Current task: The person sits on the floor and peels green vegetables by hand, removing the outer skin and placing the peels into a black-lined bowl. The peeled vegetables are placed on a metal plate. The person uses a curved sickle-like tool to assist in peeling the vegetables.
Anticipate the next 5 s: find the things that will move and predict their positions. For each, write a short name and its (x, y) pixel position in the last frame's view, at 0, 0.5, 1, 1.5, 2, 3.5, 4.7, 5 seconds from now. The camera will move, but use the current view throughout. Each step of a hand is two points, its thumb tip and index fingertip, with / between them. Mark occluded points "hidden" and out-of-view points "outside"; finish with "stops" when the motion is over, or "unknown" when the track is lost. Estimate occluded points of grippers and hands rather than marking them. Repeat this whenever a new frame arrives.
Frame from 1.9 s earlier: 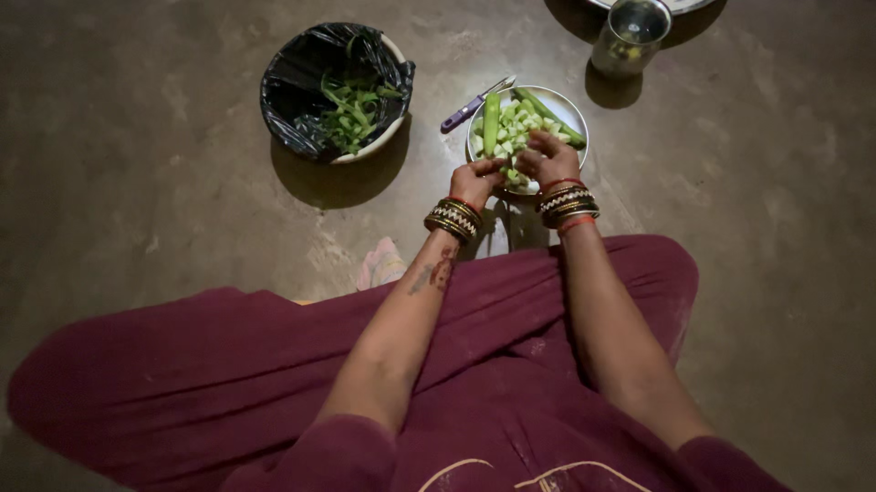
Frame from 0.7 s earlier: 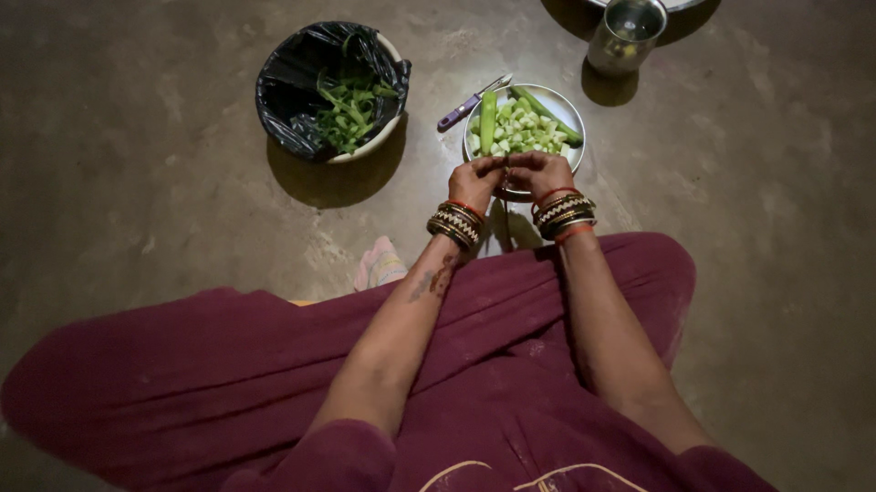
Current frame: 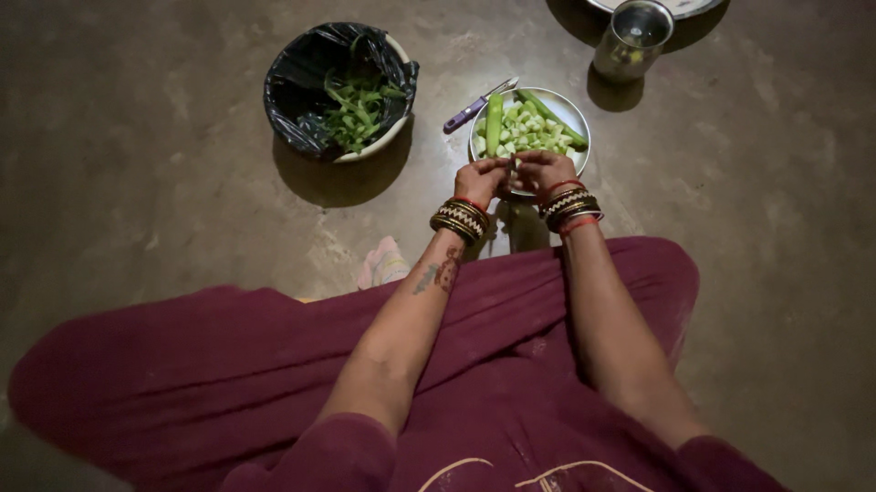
long peeled green gourd: (494, 123) (494, 123) hidden hidden hidden (475, 138) (477, 177) (475, 171)
left hand: (504, 171)/(510, 164) (483, 134)/(484, 127) (461, 114)/(466, 114) (401, 99)/(391, 88) (486, 96)/(483, 94) (473, 132)/(459, 121) (463, 174)/(459, 172) (463, 170)/(456, 167)
right hand: (520, 165)/(516, 154) (533, 134)/(530, 122) (476, 114)/(467, 110) (411, 82)/(403, 77) (495, 84)/(488, 86) (542, 129)/(532, 126) (518, 174)/(513, 167) (514, 171)/(511, 163)

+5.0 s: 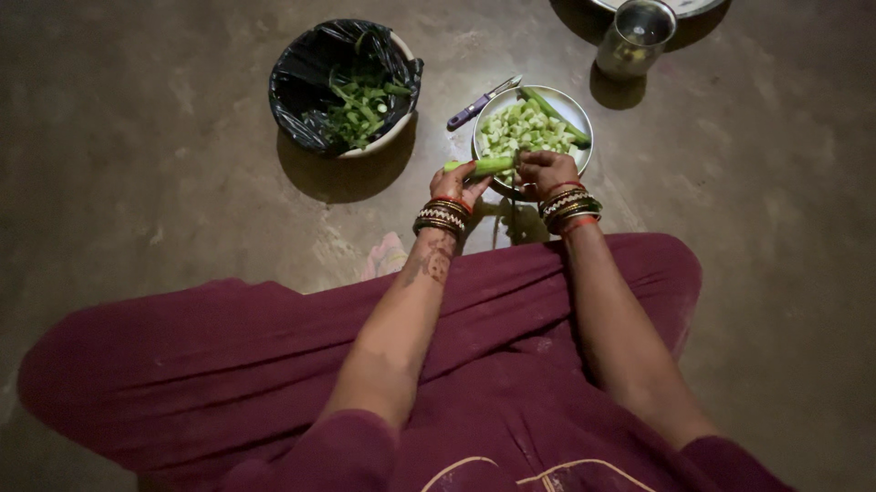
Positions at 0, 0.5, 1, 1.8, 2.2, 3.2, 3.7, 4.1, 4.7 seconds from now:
long peeled green gourd: (483, 165) (478, 139) (417, 124) (419, 148) (461, 176) (521, 199) (515, 193) (513, 190) (509, 165)
left hand: (471, 164)/(464, 162) (468, 129)/(458, 126) (405, 111)/(400, 109) (409, 139)/(405, 135) (456, 166)/(456, 157) (516, 195)/(513, 174) (510, 201)/(508, 180) (507, 201)/(504, 178) (500, 185)/(503, 170)
right hand: (522, 165)/(519, 158) (517, 129)/(513, 120) (434, 107)/(430, 101) (429, 127)/(424, 129) (472, 163)/(469, 164) (530, 198)/(524, 185) (522, 201)/(518, 188) (520, 197)/(519, 183) (517, 181)/(512, 173)

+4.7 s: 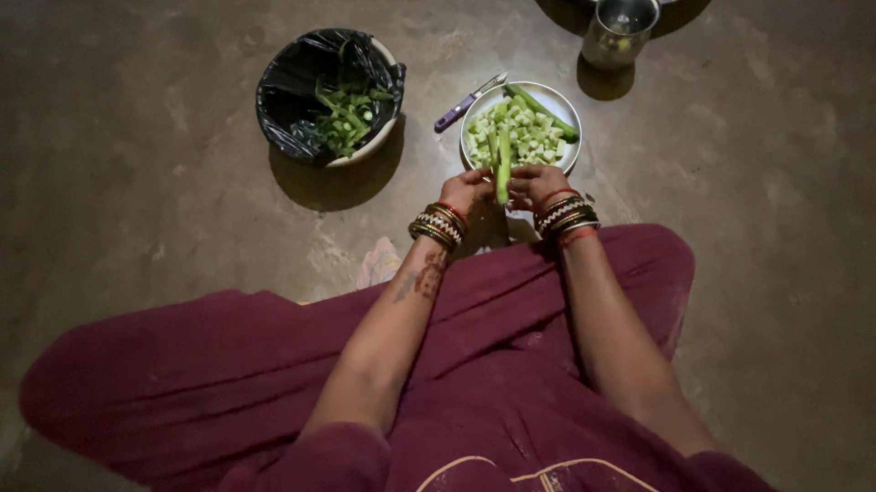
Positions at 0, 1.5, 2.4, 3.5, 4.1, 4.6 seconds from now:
long peeled green gourd: (502, 167) (511, 198) (508, 204) (505, 193) (509, 195) (512, 176)
left hand: (494, 187)/(497, 172) (502, 214)/(496, 184) (498, 199)/(497, 183) (494, 179)/(494, 166) (495, 174)/(496, 168) (497, 156)/(498, 152)
right hand: (511, 182)/(506, 174) (506, 192)/(512, 180) (514, 192)/(511, 175) (507, 168)/(505, 160) (512, 166)/(506, 165) (519, 159)/(515, 163)

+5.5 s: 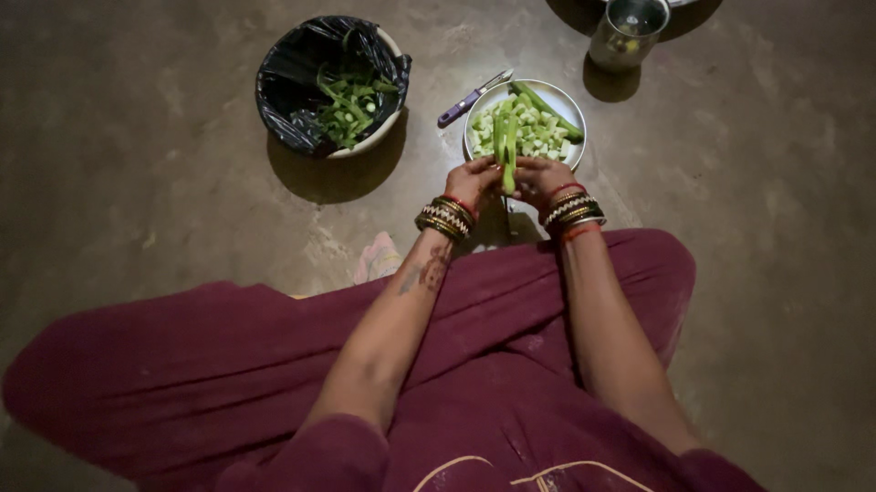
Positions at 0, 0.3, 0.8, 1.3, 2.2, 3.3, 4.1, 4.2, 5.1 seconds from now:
long peeled green gourd: (508, 154) (508, 148) (507, 137) (510, 140) (501, 206) (506, 175) stops
left hand: (500, 168)/(505, 157) (501, 166)/(507, 158) (500, 161)/(506, 150) (503, 170)/(503, 154) (492, 212)/(500, 209) (505, 185)/(504, 159) (506, 184)/(506, 155) (508, 182)/(500, 148) (501, 188)/(500, 161)
right hand: (517, 173)/(512, 163) (520, 194)/(514, 176) (517, 167)/(509, 155) (519, 170)/(513, 154) (512, 197)/(511, 171) (513, 191)/(514, 171) (527, 164)/(521, 155) stops

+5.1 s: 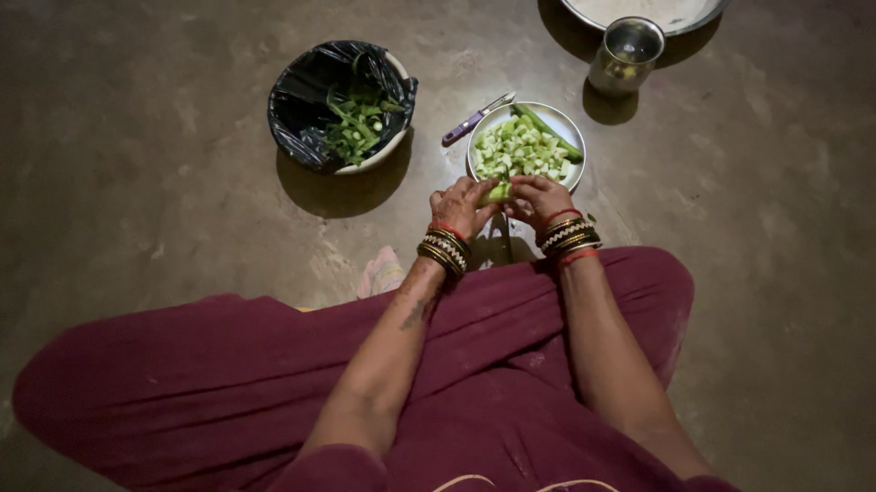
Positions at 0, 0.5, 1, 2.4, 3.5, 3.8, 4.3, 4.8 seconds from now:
long peeled green gourd: (495, 193) (501, 191) (498, 182) (492, 165) (481, 179) (481, 192) (497, 194) (488, 192)
left hand: (495, 210)/(494, 183) (497, 202)/(500, 179) (494, 195)/(496, 173) (490, 177)/(490, 155) (485, 186)/(479, 168) (485, 197)/(480, 182) (499, 204)/(496, 187) (490, 197)/(488, 183)
right hand: (517, 187)/(513, 180) (517, 191)/(511, 179) (515, 179)/(514, 165) (515, 161)/(517, 142) (523, 153)/(515, 143) (523, 159)/(520, 151) (512, 196)/(507, 185) (512, 192)/(509, 180)

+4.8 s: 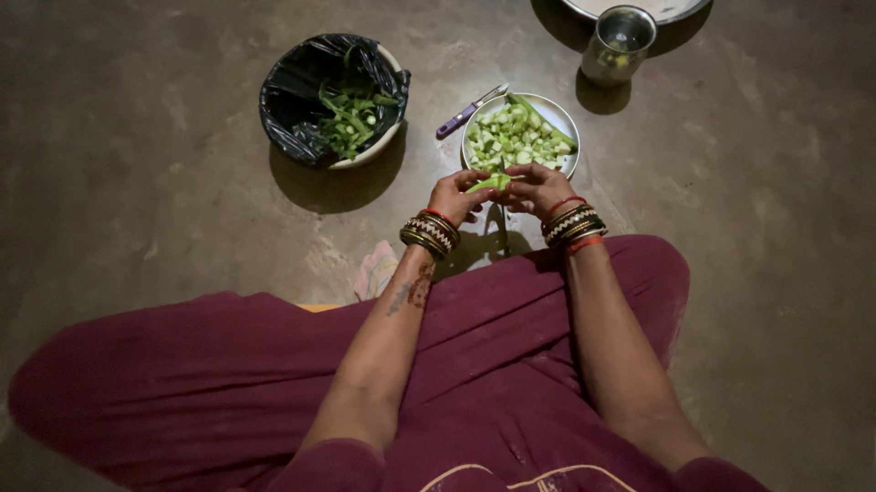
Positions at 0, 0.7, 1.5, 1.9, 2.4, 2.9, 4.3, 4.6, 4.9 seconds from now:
long peeled green gourd: (489, 184) (482, 170) (483, 181) (491, 178) (487, 165) (489, 178) (497, 174) stops
left hand: (491, 190)/(489, 176) (488, 177)/(483, 162) (480, 187)/(482, 175) (491, 184)/(492, 169) (492, 172)/(491, 157) (485, 185)/(488, 172) (486, 181)/(492, 169) stops
right hand: (513, 185)/(510, 173) (510, 175)/(505, 160) (504, 182)/(502, 169) (508, 182)/(504, 167) (511, 170)/(507, 155) (528, 150)/(528, 133) (512, 169)/(509, 160) (506, 180)/(503, 166) (507, 180)/(501, 161)

